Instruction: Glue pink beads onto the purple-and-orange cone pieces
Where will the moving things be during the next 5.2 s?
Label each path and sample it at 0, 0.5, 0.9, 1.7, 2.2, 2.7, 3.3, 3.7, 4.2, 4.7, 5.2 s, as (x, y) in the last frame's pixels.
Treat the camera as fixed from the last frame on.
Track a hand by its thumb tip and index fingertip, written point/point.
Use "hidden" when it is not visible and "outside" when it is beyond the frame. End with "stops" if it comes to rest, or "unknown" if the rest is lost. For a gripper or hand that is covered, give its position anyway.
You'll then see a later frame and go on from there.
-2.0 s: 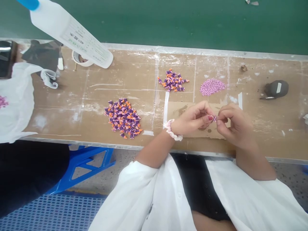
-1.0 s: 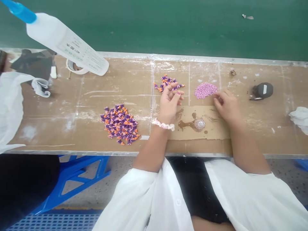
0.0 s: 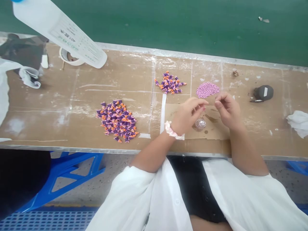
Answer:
small pink bead: hidden hidden (210, 112) (214, 115) (210, 120) hidden hidden hidden hidden hidden hidden
left hand: (204, 108)/(207, 105) (209, 113)/(207, 116) (214, 112)/(207, 113) (217, 117)/(211, 116) (205, 108)/(205, 110) (201, 106)/(203, 108) (196, 111)/(196, 106) (131, 136)/(131, 135) (137, 134)/(137, 133) (131, 127)/(134, 129) (177, 99)/(172, 109)
right hand: (215, 101)/(216, 105) (210, 112)/(211, 113) (210, 114)/(212, 115) (215, 115)/(218, 118) (212, 120)/(215, 124) (206, 124)/(209, 129) (208, 123)/(213, 127) (208, 128)/(212, 131) (209, 125)/(212, 128) (210, 122)/(213, 127) (212, 120)/(215, 123)

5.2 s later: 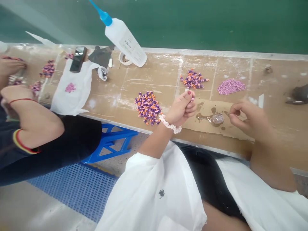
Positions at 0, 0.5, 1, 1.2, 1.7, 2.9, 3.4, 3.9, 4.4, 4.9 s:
purple-and-orange cone piece: (192, 96) (220, 102) (226, 111) (226, 112) (226, 113) (197, 82) hidden hidden hidden hidden
small pink bead: hidden (238, 111) (229, 114) (228, 115) (227, 114) hidden hidden hidden hidden hidden
left hand: (198, 88)/(192, 99) (228, 99)/(218, 107) (233, 107)/(222, 113) (234, 107)/(223, 113) (235, 108)/(223, 115) (202, 82)/(199, 80) (205, 83)/(202, 81) (207, 88)/(207, 84) (233, 107)/(228, 109) (232, 107)/(224, 111)
right hand: (231, 114)/(233, 117) (238, 109)/(241, 113) (231, 114)/(232, 118) (231, 115)/(232, 117) (229, 116)/(229, 118) (237, 96)/(233, 93) (242, 97)/(240, 95) (238, 94)/(238, 96) (232, 102)/(232, 105) (227, 108)/(226, 109)

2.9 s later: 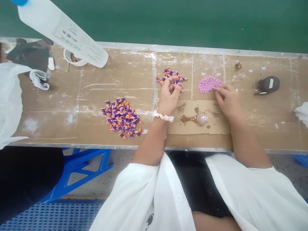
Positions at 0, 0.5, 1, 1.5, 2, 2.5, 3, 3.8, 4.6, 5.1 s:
small pink bead: hidden hidden hidden hidden (209, 108) (211, 109) (212, 112) (209, 115) hidden hidden
left hand: (181, 83)/(178, 80) (184, 84)/(180, 81) (187, 89)/(186, 85) (216, 110)/(211, 110) (214, 109)/(207, 113) (212, 109)/(209, 114) (209, 112)/(210, 115) (206, 103)/(205, 107) (204, 103)/(203, 107) (151, 120)/(152, 121)
right hand: (216, 93)/(212, 90) (220, 94)/(219, 92) (216, 90)/(217, 93) (214, 103)/(214, 105) (210, 109)/(209, 110) (212, 110)/(213, 112) (212, 113)/(214, 115) (212, 117)/(216, 121) stops

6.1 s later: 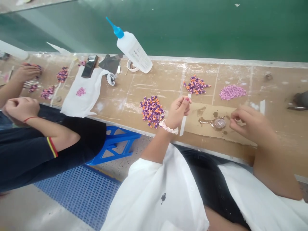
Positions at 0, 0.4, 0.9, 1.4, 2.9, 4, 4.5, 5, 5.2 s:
purple-and-orange cone piece: (189, 100) (218, 99) (229, 114) (231, 117) (200, 85) hidden hidden hidden hidden
left hand: (189, 96)/(188, 106) (223, 92)/(218, 100) (232, 108)/(228, 117) (236, 111)/(229, 117) (203, 86)/(201, 85) (205, 88)/(204, 87) stops
right hand: (232, 118)/(234, 122) (237, 115)/(239, 119) (234, 119)/(238, 123) (233, 119)/(235, 123) (264, 93)/(259, 110) (243, 97)/(235, 101) (267, 90)/(265, 100) (273, 99)/(274, 103) (275, 99)/(274, 103)

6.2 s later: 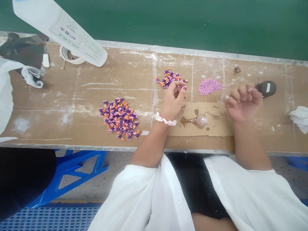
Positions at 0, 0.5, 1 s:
right hand: (252, 89)/(246, 97) (239, 92)/(242, 91) (214, 96)/(213, 96)

